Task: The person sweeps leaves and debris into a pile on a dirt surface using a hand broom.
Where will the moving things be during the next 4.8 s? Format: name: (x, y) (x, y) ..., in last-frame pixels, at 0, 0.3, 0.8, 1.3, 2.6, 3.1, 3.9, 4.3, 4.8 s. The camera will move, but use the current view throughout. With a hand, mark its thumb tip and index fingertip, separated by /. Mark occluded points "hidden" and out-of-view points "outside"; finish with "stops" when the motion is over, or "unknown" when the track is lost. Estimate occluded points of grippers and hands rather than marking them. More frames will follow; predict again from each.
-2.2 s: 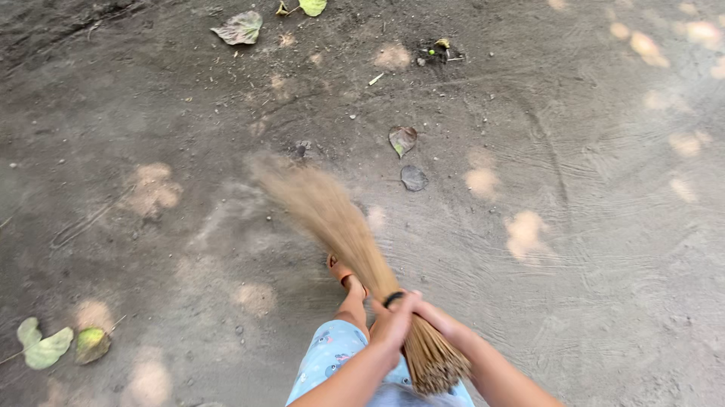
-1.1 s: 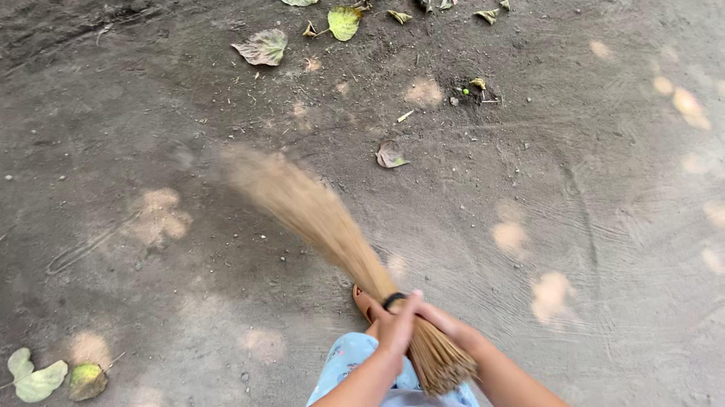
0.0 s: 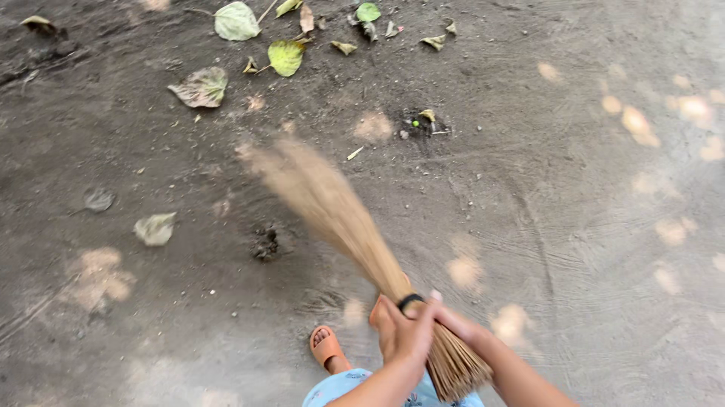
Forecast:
straw hand broom: (374, 258) (529, 292) (359, 216) (534, 197) (447, 90) (406, 22) outside outside outside
round yellow-green leaf: (285, 57) (285, 57) (285, 57) (285, 57) (285, 57) outside outside outside hidden
left hand: (435, 298)/(381, 299) (536, 318)/(510, 310) (406, 237)/(379, 248) (445, 200)/(420, 201) (446, 88)/(444, 114) (472, 18)/(429, 57) outside/(387, 18) outside outside
right hand: (415, 308)/(400, 317) (506, 316)/(482, 318) (399, 247)/(395, 263) (513, 216)/(495, 230) (440, 106)/(423, 122) (442, 47)/(436, 66) (393, 4)/(388, 21) outside outside

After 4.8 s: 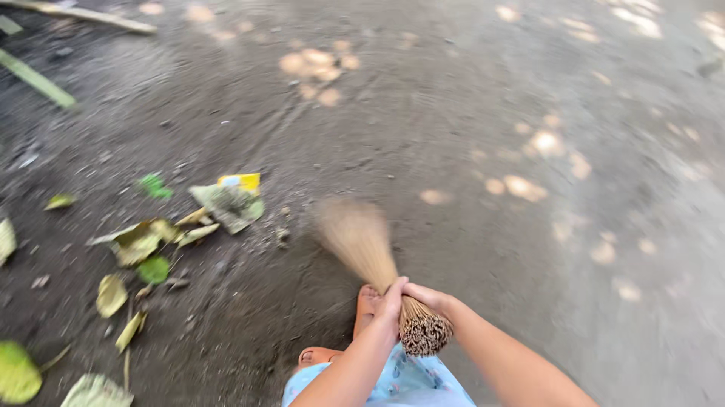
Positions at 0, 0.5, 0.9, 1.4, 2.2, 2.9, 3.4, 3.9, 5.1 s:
straw hand broom: (379, 271) (381, 255) (358, 260) (350, 256) (330, 227) (372, 172) (311, 208) (284, 230) (118, 262)
yellow wrapper: (240, 183) (240, 183) (240, 183) (240, 183) (240, 183) (240, 183) (232, 138) (208, 160) (208, 160)
left hand: (399, 278)/(396, 291) (418, 287)/(388, 282) (391, 298)/(375, 297) (378, 294)/(364, 291) (330, 235)/(343, 251) (372, 190)/(366, 204) (366, 210)/(330, 228) (287, 238)/(297, 264) (168, 253)/(176, 272)
right hand: (392, 294)/(380, 312) (399, 299)/(387, 313) (368, 306)/(355, 316) (361, 306)/(348, 315) (326, 249)/(322, 264) (370, 203)/(364, 217) (353, 224)/(344, 242) (272, 249)/(259, 263) (173, 273)/(176, 289)

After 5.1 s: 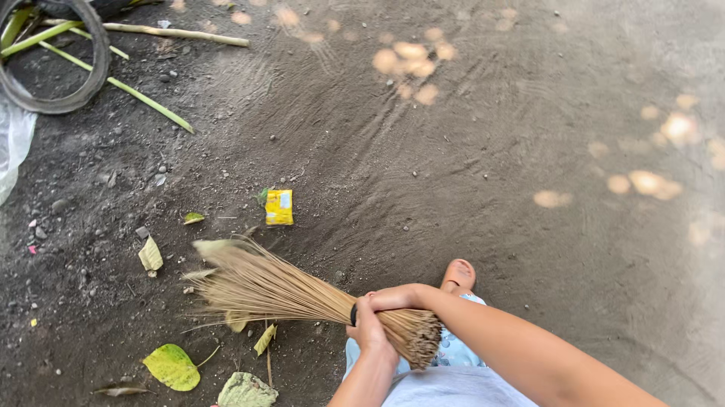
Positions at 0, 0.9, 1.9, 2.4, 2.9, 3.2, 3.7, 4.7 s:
straw hand broom: (317, 301) (286, 268) (260, 383) (271, 334) (307, 208) (265, 218) (186, 228) (81, 225)
yellow wrapper: (279, 207) (202, 219) (189, 278) (189, 278) (189, 278) (189, 278) (161, 289) (148, 331)
large mottled grey-green leaf: hidden (167, 266) (177, 324) stops
broad pale green leaf: (246, 392) (246, 392) outside outside stops
small bright green lobed leaf: hidden (256, 199) (247, 209) (247, 209) (247, 209) (247, 209) (132, 314) outside
left hand: (366, 296)/(363, 308) (322, 244)/(331, 267) (295, 337)/(302, 374) (277, 329)/(291, 328) (314, 219)/(318, 230) (266, 225)/(284, 236) (213, 192)/(221, 233) (111, 204)/(134, 229)
right hand: (367, 312)/(365, 324) (330, 256)/(341, 268) (307, 342)/(319, 362) (298, 328)/(312, 345) (333, 235)/(336, 255) (271, 238)/(279, 258) (241, 204)/(252, 220) (120, 201)/(138, 212)

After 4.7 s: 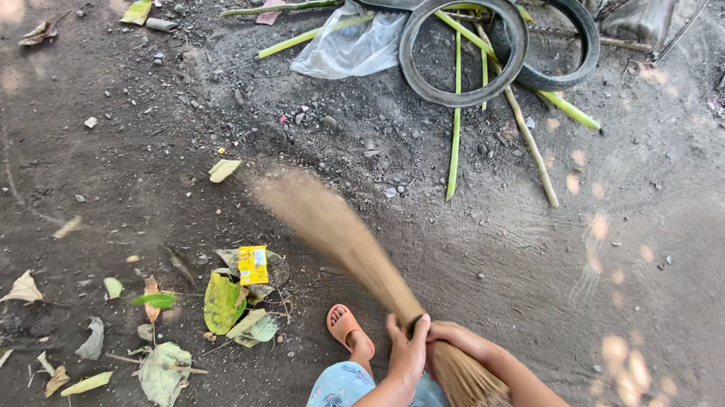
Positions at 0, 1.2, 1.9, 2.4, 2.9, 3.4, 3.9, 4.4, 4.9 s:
straw hand broom: (376, 277) (453, 181) (341, 123) (257, 138) (233, 43) (113, 79) (196, 153) (153, 109) (189, 110)
left hand: (418, 316)/(388, 314) (463, 188)/(463, 205) (340, 149)/(340, 165) (259, 190)/(266, 192) (213, 138)/(223, 141) (175, 118)/(185, 120) (242, 182)/(256, 180) (292, 162)/(297, 161) (276, 152)/(279, 150)
right hand: (428, 330)/(421, 343) (437, 204)/(426, 216) (380, 140)/(381, 160) (264, 138)/(269, 159) (240, 49)/(245, 74) (114, 85)/(125, 99) (198, 122)/(223, 123) (175, 111)/(192, 113) (184, 78)/(207, 86)

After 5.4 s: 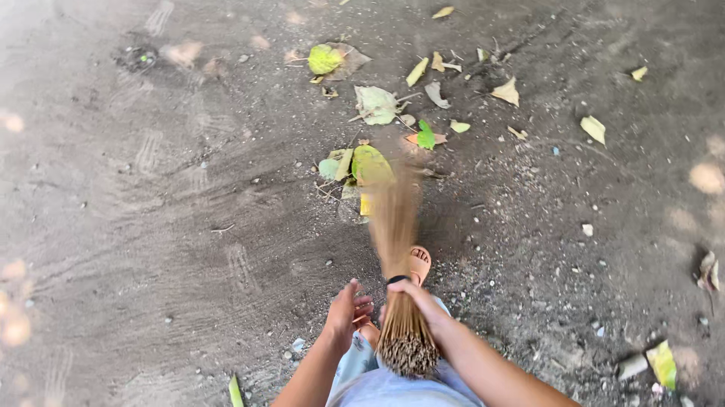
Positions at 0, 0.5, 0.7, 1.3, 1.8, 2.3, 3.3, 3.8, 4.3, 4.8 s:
straw hand broom: (399, 260) (404, 215) (435, 179) (517, 188) (388, 186) (395, 164) (488, 72) (421, 136) (591, 92) (583, 148)
yellow wrapper: (367, 203) (456, 161) (496, 142) (555, 106) (555, 106) (555, 106) (555, 106) (555, 106) hidden hidden
large mottled grey-green leaf: (355, 206) (355, 206) (355, 206) (355, 206) (355, 206) (355, 206) (355, 206) (355, 206) (610, 9) (573, 70)
broad pale green leaf: (376, 104) (376, 104) (376, 104) (376, 104) (376, 104) (376, 104) (457, 50) (472, 48) stops
oval lime-yellow leaf: (372, 166) (380, 158) (458, 86) (494, 39) stops
small bright green lobed leaf: (426, 136) (426, 136) (426, 136) (426, 136) (426, 136) (426, 136) (426, 136) (426, 136) (571, 87) (582, 108)
left hand: (354, 284)/(363, 289) (336, 282)/(339, 285) (359, 269)/(362, 272) (395, 228)/(397, 233) (396, 189)/(391, 207) (402, 161)/(406, 175) (369, 153)/(353, 164) (402, 140)/(388, 147) (442, 142)/(425, 150) (470, 130)/(458, 137)
right hand: (394, 284)/(386, 296) (393, 228)/(393, 238) (406, 224)/(407, 232) (510, 196)/(505, 210) (401, 199)/(391, 217) (392, 171)/(379, 186) (448, 95)/(445, 108) (440, 137)/(435, 157) (543, 125)/(538, 141) (590, 151)/(575, 163)

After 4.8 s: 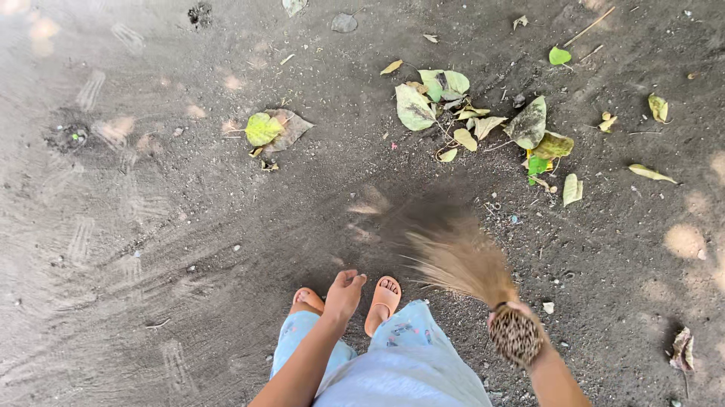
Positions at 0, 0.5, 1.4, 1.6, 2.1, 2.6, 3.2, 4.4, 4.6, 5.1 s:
straw hand broom: (493, 288) (385, 226) (292, 173) (204, 207) (302, 166) (222, 174) (244, 148) (185, 64) (170, 46) (403, 27)
round yellow-green leaf: (263, 129) (263, 129) (263, 129) (263, 129) (263, 129) (236, 67) (248, 91) outside outside outside
broad brown-green leaf: (287, 130) (287, 130) (287, 130) (287, 130) (287, 130) (237, 27) outside outside outside outside
left hand: (362, 277)/(356, 274) (338, 253)/(336, 255) (280, 187)/(298, 197) (235, 209)/(253, 217) (321, 179)/(325, 185) (240, 203)/(241, 212) (252, 160)/(262, 173) (185, 70)/(197, 81) (179, 59)/(193, 71) (256, 59)/(260, 70)
right hand: (499, 296)/(485, 304) (390, 244)/(376, 264) (291, 192)/(289, 213) (244, 198)/(249, 215) (330, 137)/(331, 147) (314, 119)/(315, 129) (286, 111)/(290, 121) (186, 70)/(184, 96) (191, 45)/(186, 66) (378, 40)/(377, 54)

